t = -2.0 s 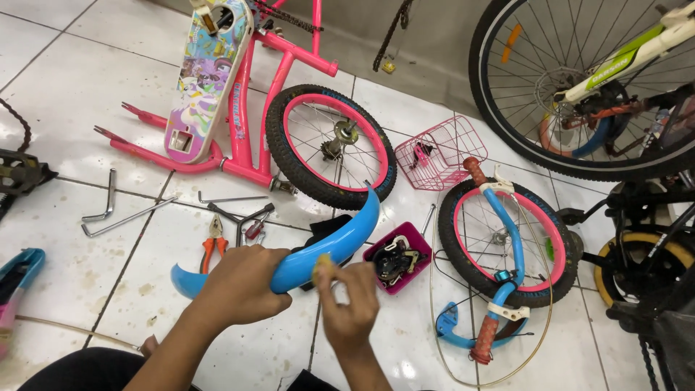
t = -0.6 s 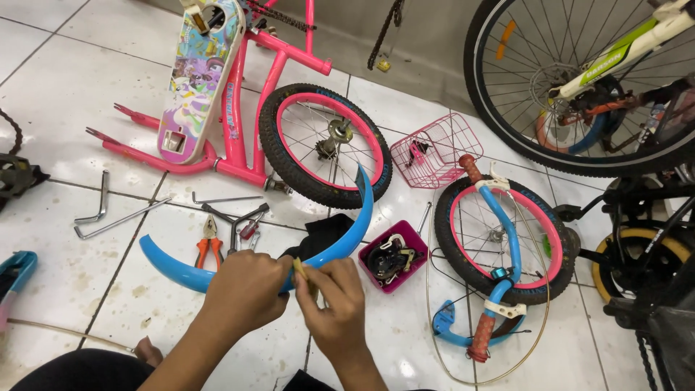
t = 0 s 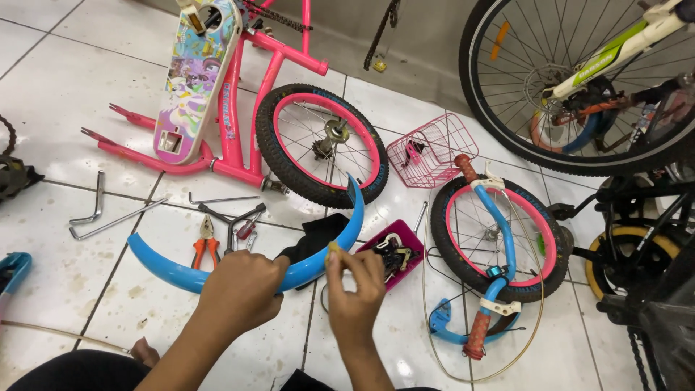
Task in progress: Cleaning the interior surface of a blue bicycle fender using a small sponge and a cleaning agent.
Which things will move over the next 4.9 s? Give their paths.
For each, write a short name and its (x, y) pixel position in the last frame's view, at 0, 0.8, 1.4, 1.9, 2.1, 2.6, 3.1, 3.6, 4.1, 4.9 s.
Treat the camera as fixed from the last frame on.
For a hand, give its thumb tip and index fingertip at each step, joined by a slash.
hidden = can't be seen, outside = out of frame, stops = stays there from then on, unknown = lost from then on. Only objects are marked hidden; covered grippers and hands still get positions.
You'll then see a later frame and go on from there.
blue bicycle fender: (295, 275) (292, 276) (294, 275) (291, 277) (293, 275) (296, 276) (299, 265) (293, 266) (284, 262) (286, 265)
small yellow sponge: (333, 250) (307, 260) (336, 246) (303, 261) (333, 244) (321, 251) (293, 265) (327, 249) (300, 271) (334, 258)
left hand: (267, 288)/(266, 280) (280, 287)/(273, 278) (275, 293)/(270, 279) (273, 290)/(272, 277) (274, 293)/(269, 278) (277, 293)/(271, 280) (283, 291)/(277, 275) (280, 292)/(275, 270) (284, 295)/(276, 275) (286, 296)/(281, 283)
right hand: (325, 259)/(324, 252) (305, 274)/(309, 271) (330, 254)/(332, 250) (307, 271)/(307, 265) (326, 255)/(326, 248) (314, 260)/(314, 258) (297, 269)/(300, 264) (317, 258)/(321, 249) (301, 273)/(309, 266) (322, 264)/(329, 266)

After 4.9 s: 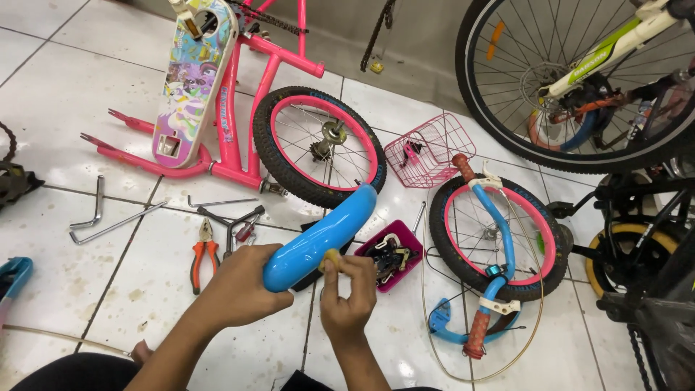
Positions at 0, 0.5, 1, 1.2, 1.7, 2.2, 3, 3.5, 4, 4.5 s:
blue bicycle fender: (283, 266) (282, 264) (284, 268) (282, 265) (281, 269) (289, 267) (291, 273) (285, 276) (289, 281) (297, 277)
small yellow sponge: (331, 258) (291, 280) (336, 250) (291, 280) (324, 257) (332, 252) (336, 249) (294, 262) (302, 259) (320, 253)
right hand: (320, 265)/(327, 267) (292, 281)/(300, 278) (326, 258)/(331, 260) (293, 278)/(301, 278) (317, 265)/(324, 266) (317, 263)/(323, 269) (325, 258)/(327, 252) (301, 271)/(302, 260) (309, 265)/(311, 258) (314, 262)/(313, 253)

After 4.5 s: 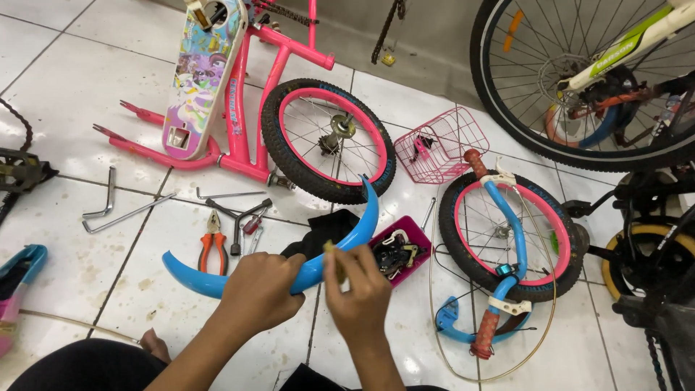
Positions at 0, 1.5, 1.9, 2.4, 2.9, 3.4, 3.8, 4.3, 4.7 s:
blue bicycle fender: (306, 274) (298, 274) (297, 276) (306, 271) (298, 266) (296, 265) (297, 263) (295, 267) (300, 266)
small yellow sponge: (329, 250) (304, 263) (307, 255) (337, 247) (307, 265) (320, 263) (302, 277) (338, 256) (333, 261)
left hand: (293, 292)/(287, 278) (289, 287)/(286, 273) (287, 287)/(282, 276) (288, 286)/(281, 275) (295, 284)/(289, 264) (296, 291)/(287, 275) (297, 296)/(293, 279) (313, 321)/(300, 279) (319, 305)/(305, 278)
right hand: (323, 259)/(323, 250) (310, 267)/(310, 260) (313, 260)/(313, 253) (324, 255)/(326, 258) (309, 266)/(315, 261) (314, 268)/(321, 266) (303, 277)/(310, 280) (324, 265)/(329, 265) (318, 274)/(322, 274)

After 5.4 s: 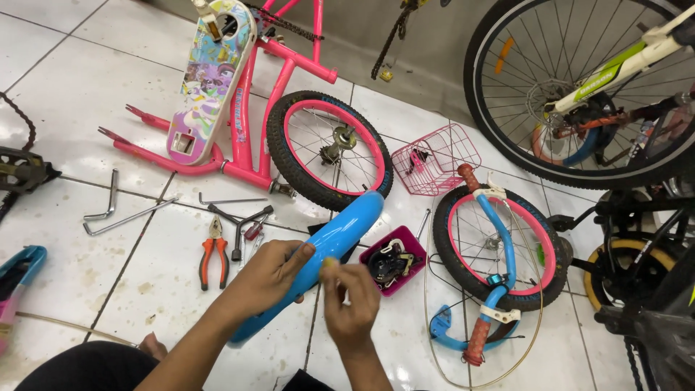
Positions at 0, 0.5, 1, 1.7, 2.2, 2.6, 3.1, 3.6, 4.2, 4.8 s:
small yellow sponge: (329, 264) (295, 289) (319, 261) (327, 258) (300, 286) (310, 277) (343, 254) (325, 262) (330, 254) (355, 256)
left hand: (314, 244)/(306, 281) (314, 241)/(295, 278) (315, 240)/(306, 276) (313, 240)/(308, 277) (313, 239)/(300, 280) (316, 246)/(306, 285) (314, 253)/(302, 285) (316, 257)/(301, 282) (307, 246)/(299, 280) (329, 280)/(303, 290)
right hand: (319, 275)/(320, 276) (296, 291)/(300, 285) (311, 272)/(316, 272) (317, 268)/(321, 273) (297, 287)/(300, 287) (311, 279)/(319, 278) (333, 261)/(336, 266) (315, 272)/(320, 278) (324, 261)/(325, 260) (361, 252)/(357, 256)

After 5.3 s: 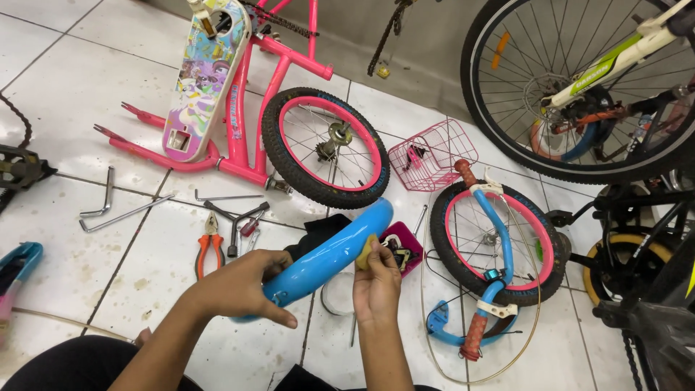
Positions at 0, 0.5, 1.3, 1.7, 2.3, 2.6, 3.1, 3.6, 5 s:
blue bicycle fender: (304, 275) (299, 267) (301, 280) (302, 277) (305, 265) (304, 262) (303, 261) (303, 257) (318, 271)
small yellow sponge: (367, 251) (368, 247) (304, 264) (310, 261) (297, 278) (302, 278) (326, 252) (300, 274) (301, 275)
left hand: (291, 326)/(283, 286) (283, 301)/(295, 250) (300, 300)/(292, 282) (301, 300)/(294, 284) (307, 299)/(292, 281) (301, 300)/(298, 279) (298, 299)/(306, 280) (299, 299)/(305, 278) (306, 314)/(316, 237)
right hand: (376, 250)/(374, 247) (366, 243)/(369, 242) (310, 270)/(310, 260) (318, 269)/(318, 256) (305, 281)/(304, 269) (306, 281)/(307, 272) (324, 263)/(327, 254) (303, 278)/(303, 271) (310, 281)/(310, 273)

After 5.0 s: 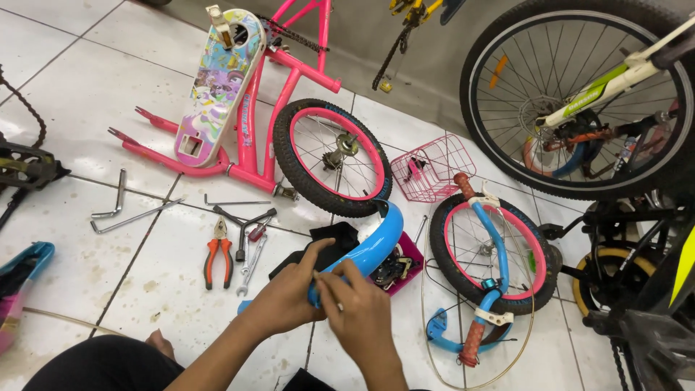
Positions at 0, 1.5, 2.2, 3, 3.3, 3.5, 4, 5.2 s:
blue bicycle fender: (331, 273) (319, 260) (320, 262) (321, 264) (322, 263) (323, 266) stops
small yellow sponge: (317, 276) (333, 267) (330, 267) (319, 274) (315, 276) (335, 261) (315, 279) (320, 279)
left hand: (320, 314)/(330, 240) (320, 293)/(335, 244) (323, 298)/(335, 250) (321, 301)/(340, 257) (329, 301)/(343, 250) (326, 302)/(343, 255) (327, 303)/(346, 263) (321, 308)/(348, 258)
right hand: (326, 282)/(326, 275) (332, 276)/(334, 263) (333, 277)/(334, 266) (325, 282)/(327, 272) (322, 284)/(321, 273) (336, 276)/(335, 262) (321, 291)/(316, 282) (324, 306)/(309, 282)

